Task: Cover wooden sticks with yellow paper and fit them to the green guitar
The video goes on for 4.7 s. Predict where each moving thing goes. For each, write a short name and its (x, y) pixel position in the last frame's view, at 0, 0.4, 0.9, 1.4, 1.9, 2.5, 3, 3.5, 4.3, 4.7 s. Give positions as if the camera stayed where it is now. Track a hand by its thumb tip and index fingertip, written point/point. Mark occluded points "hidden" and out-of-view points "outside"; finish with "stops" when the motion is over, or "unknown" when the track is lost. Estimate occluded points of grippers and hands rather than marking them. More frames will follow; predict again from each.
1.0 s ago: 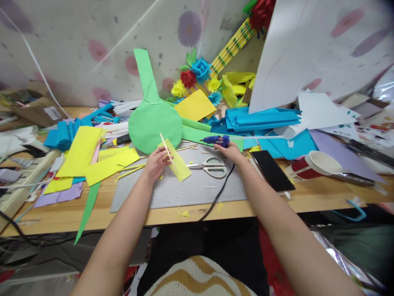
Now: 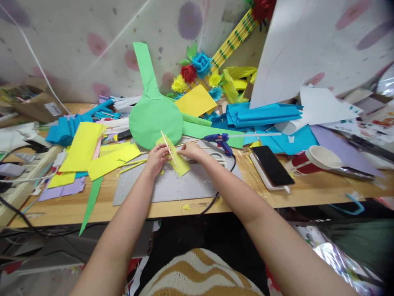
thin wooden stick: (167, 146) (171, 148) (176, 152) (176, 152) (176, 155) (177, 156) (177, 157) (176, 156) hidden hidden
yellow paper strip: (174, 156) (180, 146) (183, 149) (184, 148) (183, 149) (181, 147) (182, 148) (181, 147) (182, 148) (174, 141)
left hand: (169, 148)/(167, 146) (173, 149)/(172, 148) (177, 150)/(174, 150) (177, 151)/(174, 149) (178, 150)/(174, 150) (178, 150)/(174, 149) (178, 150)/(174, 149) (177, 149)/(173, 148) (176, 147)/(171, 145) (172, 146)/(166, 143)
right hand: (177, 153)/(182, 154) (185, 145)/(184, 145) (187, 148)/(183, 146) (187, 147)/(184, 147) (186, 147)/(183, 146) (184, 146)/(180, 146) (184, 143)/(179, 146) (180, 149)/(177, 147) (183, 148)/(178, 145) (178, 155)/(178, 149)

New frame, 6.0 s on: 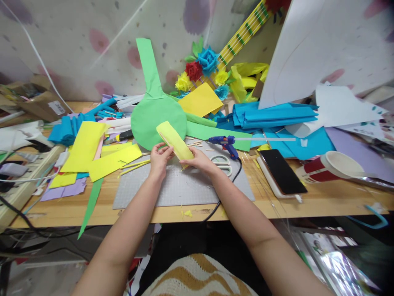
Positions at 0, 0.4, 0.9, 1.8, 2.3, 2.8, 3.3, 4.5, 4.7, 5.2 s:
yellow paper strip: (175, 143) (178, 143) (177, 145) (178, 149) (161, 141) (170, 142) (167, 143) (175, 147) (180, 147) (181, 148)
left hand: (173, 147)/(164, 144) (174, 148)/(173, 146) (176, 149)/(175, 148) (148, 139)/(159, 142) (159, 142)/(160, 144) (168, 144)/(168, 145) (165, 144)/(164, 146) (177, 149)/(178, 148) (182, 152)/(182, 150) (182, 150)/(181, 151)
right hand: (179, 163)/(180, 152) (182, 162)/(182, 153) (184, 165)/(180, 157) (189, 168)/(187, 164) (189, 147)/(194, 141) (184, 149)/(187, 148) (200, 141)/(201, 145) (184, 152)/(189, 141) (184, 150)/(186, 150) (184, 149)/(186, 152)

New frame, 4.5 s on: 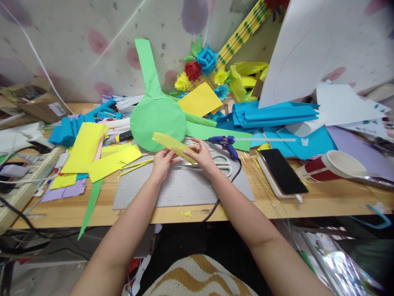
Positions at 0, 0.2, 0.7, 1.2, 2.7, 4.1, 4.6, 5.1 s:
blue hot glue gun: (225, 142) (225, 142) (225, 142) (225, 142) (225, 142) (216, 141) (206, 152) (204, 152)
right hand: (183, 153)/(189, 141) (183, 150)/(185, 151) (183, 150)/(185, 152) (182, 151)/(185, 153) (182, 158)/(183, 155) (215, 148)/(214, 152) (206, 159)/(207, 155) (204, 159)/(205, 155)

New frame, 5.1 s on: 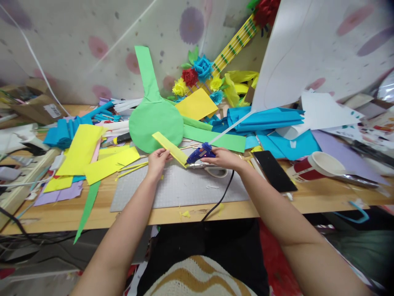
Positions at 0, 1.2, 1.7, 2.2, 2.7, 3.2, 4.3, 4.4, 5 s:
blue hot glue gun: (201, 153) (198, 149) (196, 146) (196, 143) (195, 139) (196, 137) (218, 145) stops
yellow paper strip: (171, 149) (175, 152) (178, 154) (183, 158) (185, 161) (186, 164) (172, 146) (174, 146) (176, 148)
left hand: (171, 150)/(170, 150) (174, 152)/(174, 151) (176, 153)/(177, 152) (179, 156)/(181, 155) (180, 159)/(183, 157) (182, 161)/(185, 160) (170, 147)/(170, 147) (172, 148)/(172, 147) (175, 150)/(176, 149)
right hand: (202, 160)/(202, 156) (198, 155)/(199, 154) (196, 153)/(196, 152) (196, 150)/(197, 149) (195, 146)/(196, 146) (194, 142)/(197, 145) (216, 156)/(227, 159) (207, 155)/(215, 160) (174, 145)/(176, 148)

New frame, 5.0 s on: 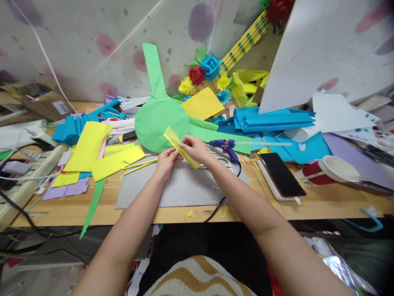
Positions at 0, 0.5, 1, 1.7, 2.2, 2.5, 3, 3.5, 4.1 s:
yellow paper strip: (182, 147) (180, 147) (176, 146) (175, 146) (175, 149) (176, 152) (173, 146) (169, 145) (168, 145)
left hand: (181, 150)/(181, 148) (180, 149)/(179, 149) (176, 148)/(173, 148) (172, 146)/(171, 148) (168, 143)/(169, 146) (165, 144)/(165, 145) (164, 143)/(165, 146) (170, 147)/(170, 149) (173, 148)/(174, 148)
right hand: (180, 144)/(182, 147) (178, 144)/(180, 147) (177, 152)/(179, 149) (182, 162)/(183, 158) (183, 161)/(183, 160) (183, 161)/(183, 162) (185, 158)/(186, 157) (189, 147)/(189, 155) (187, 151)/(191, 155)

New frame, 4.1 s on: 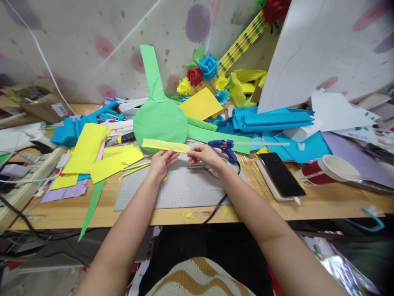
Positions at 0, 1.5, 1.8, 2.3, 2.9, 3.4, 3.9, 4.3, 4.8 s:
yellow paper strip: (166, 146) (159, 143) (158, 143) (158, 144) (159, 144) (160, 144) (159, 146) stops
white-handled scissors: (209, 168) (204, 154) (185, 155) (185, 155) (186, 155) (190, 153) (188, 156) stops
left hand: (172, 149)/(173, 149) (163, 146)/(163, 146) (162, 146)/(163, 144) (164, 147)/(165, 147) (164, 148)/(166, 147) (164, 147)/(165, 147) stops
right hand: (186, 152)/(189, 156) (199, 164)/(203, 156) (182, 167)/(188, 160) (182, 167)/(189, 164) (182, 168)/(190, 164) (187, 161)/(192, 162) (187, 166)/(191, 162) stops

